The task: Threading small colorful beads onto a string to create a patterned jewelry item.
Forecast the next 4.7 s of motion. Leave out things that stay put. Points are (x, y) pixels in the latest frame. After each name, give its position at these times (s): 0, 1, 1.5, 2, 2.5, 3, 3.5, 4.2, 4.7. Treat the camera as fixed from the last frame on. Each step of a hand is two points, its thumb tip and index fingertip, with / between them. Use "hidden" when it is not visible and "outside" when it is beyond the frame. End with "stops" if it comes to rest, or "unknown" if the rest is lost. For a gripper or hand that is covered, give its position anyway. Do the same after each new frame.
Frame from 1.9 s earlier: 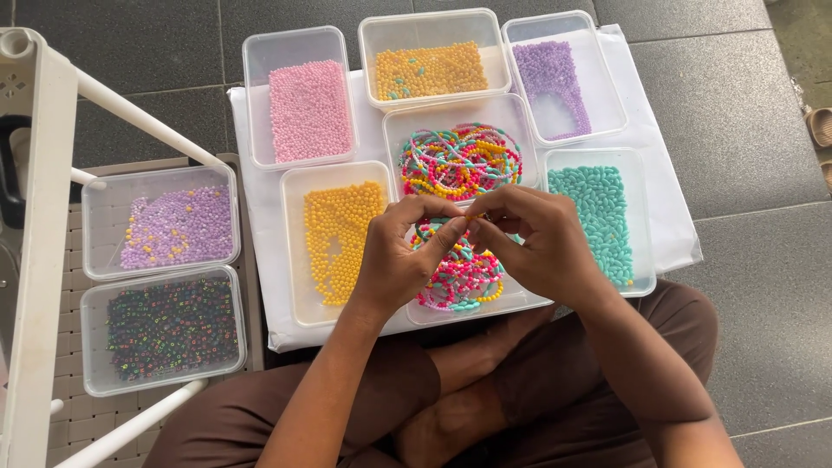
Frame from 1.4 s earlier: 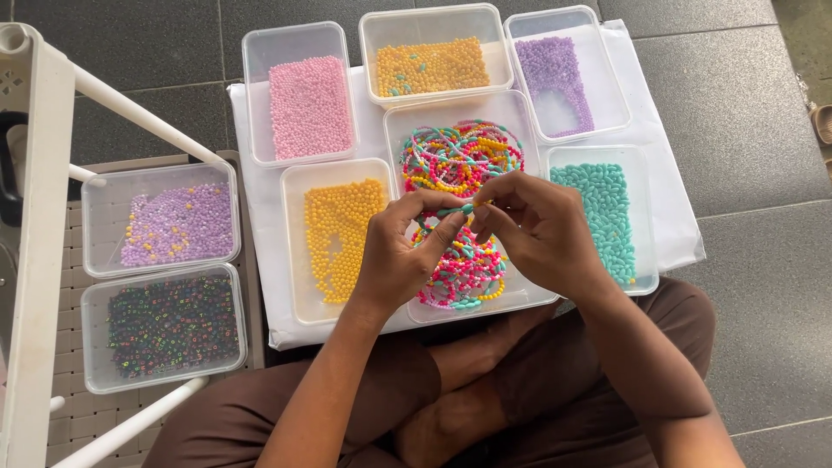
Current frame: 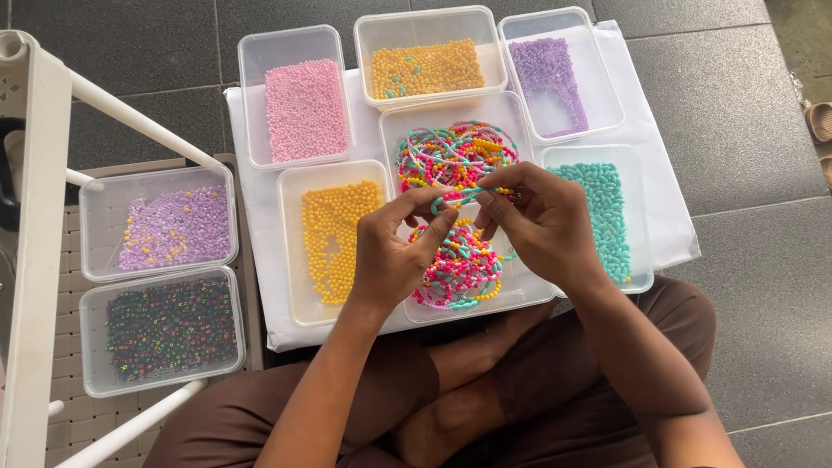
multicolored beaded string: (465, 196) (453, 225) (454, 223) (451, 224) (454, 224) (455, 225) (448, 232) (466, 226) (465, 225)
left hand: (454, 214)/(452, 191) (433, 204)/(442, 188) (431, 203)/(441, 187) (430, 204)/(435, 181) (431, 209)/(436, 183) (434, 209)/(439, 185) (436, 210)/(446, 196) (450, 215)/(458, 207) (454, 219)/(458, 208)
right hand: (490, 200)/(478, 187) (487, 194)/(493, 136) (477, 213)/(465, 212) (470, 211)/(456, 200) (480, 196)/(495, 193) (483, 216)/(470, 206) (469, 271)/(465, 252) (510, 188)/(500, 180) (487, 216)/(476, 200)

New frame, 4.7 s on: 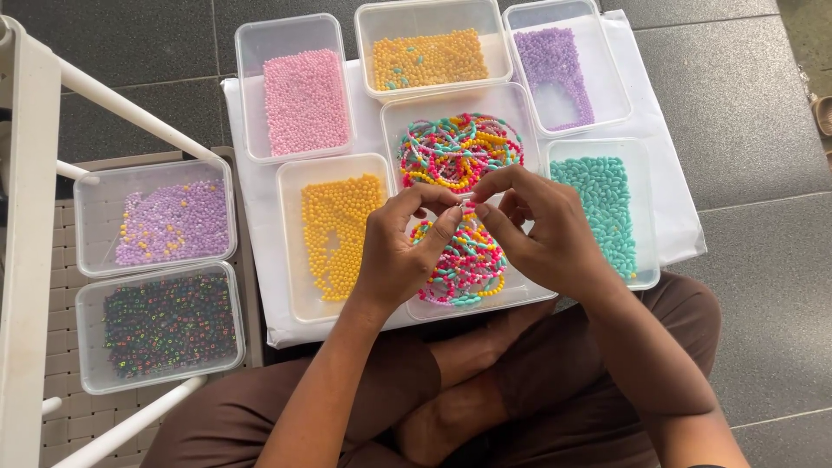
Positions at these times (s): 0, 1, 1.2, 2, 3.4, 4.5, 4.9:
left hand: (456, 213)/(460, 201) (456, 216)/(463, 201) (457, 216)/(462, 201) (455, 217)/(464, 207) (455, 225)/(457, 213) stops
right hand: (489, 210)/(479, 192) (480, 214)/(469, 209) (479, 213)/(469, 212) (483, 205)/(470, 210) (480, 219)/(471, 216) (477, 224)/(467, 220) (478, 226)/(468, 222)

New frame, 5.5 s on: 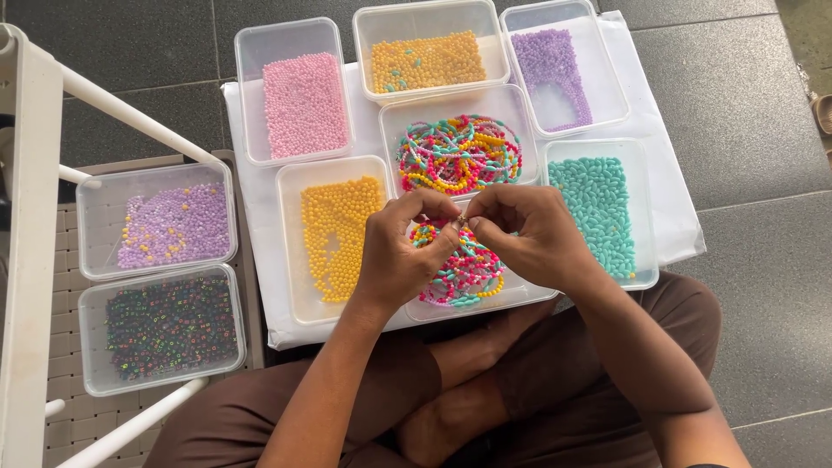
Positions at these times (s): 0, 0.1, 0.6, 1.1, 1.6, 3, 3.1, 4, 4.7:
left hand: (457, 229)/(459, 212) (457, 228)/(459, 213) (458, 226)/(460, 211) (456, 213)/(461, 189) (459, 216)/(447, 174) (457, 220)/(460, 208) (457, 218)/(460, 207) stops
right hand: (477, 225)/(469, 223) (478, 226)/(471, 224) (478, 226)/(473, 223) (471, 218)/(468, 228) (471, 222)/(446, 193) (471, 214)/(459, 205) (473, 212)/(459, 205) (465, 208)/(460, 207) (463, 216)/(456, 209)

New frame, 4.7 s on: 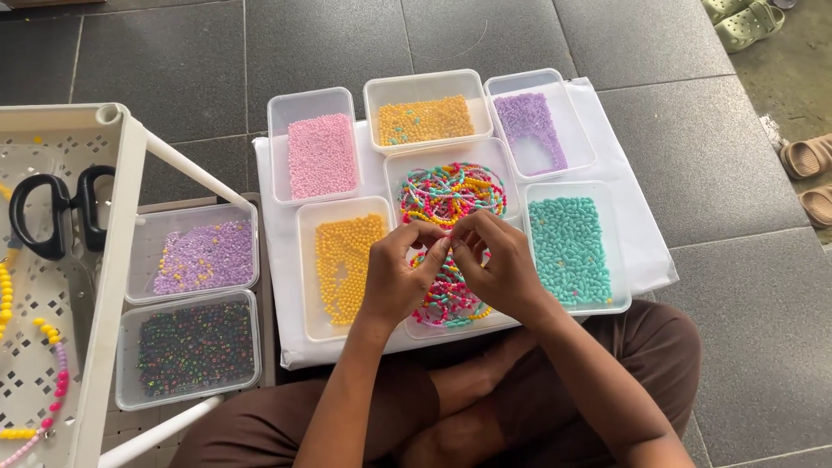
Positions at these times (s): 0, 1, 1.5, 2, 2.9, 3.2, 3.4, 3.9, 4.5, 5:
right hand: (456, 243)/(450, 236) (454, 245)/(448, 237) (461, 239)/(460, 233) (455, 244)/(443, 233) (462, 243)/(456, 234) (464, 246)/(452, 232) (469, 241)/(447, 228) (454, 226)/(429, 220) (456, 231)/(432, 220) (453, 233)/(429, 226)

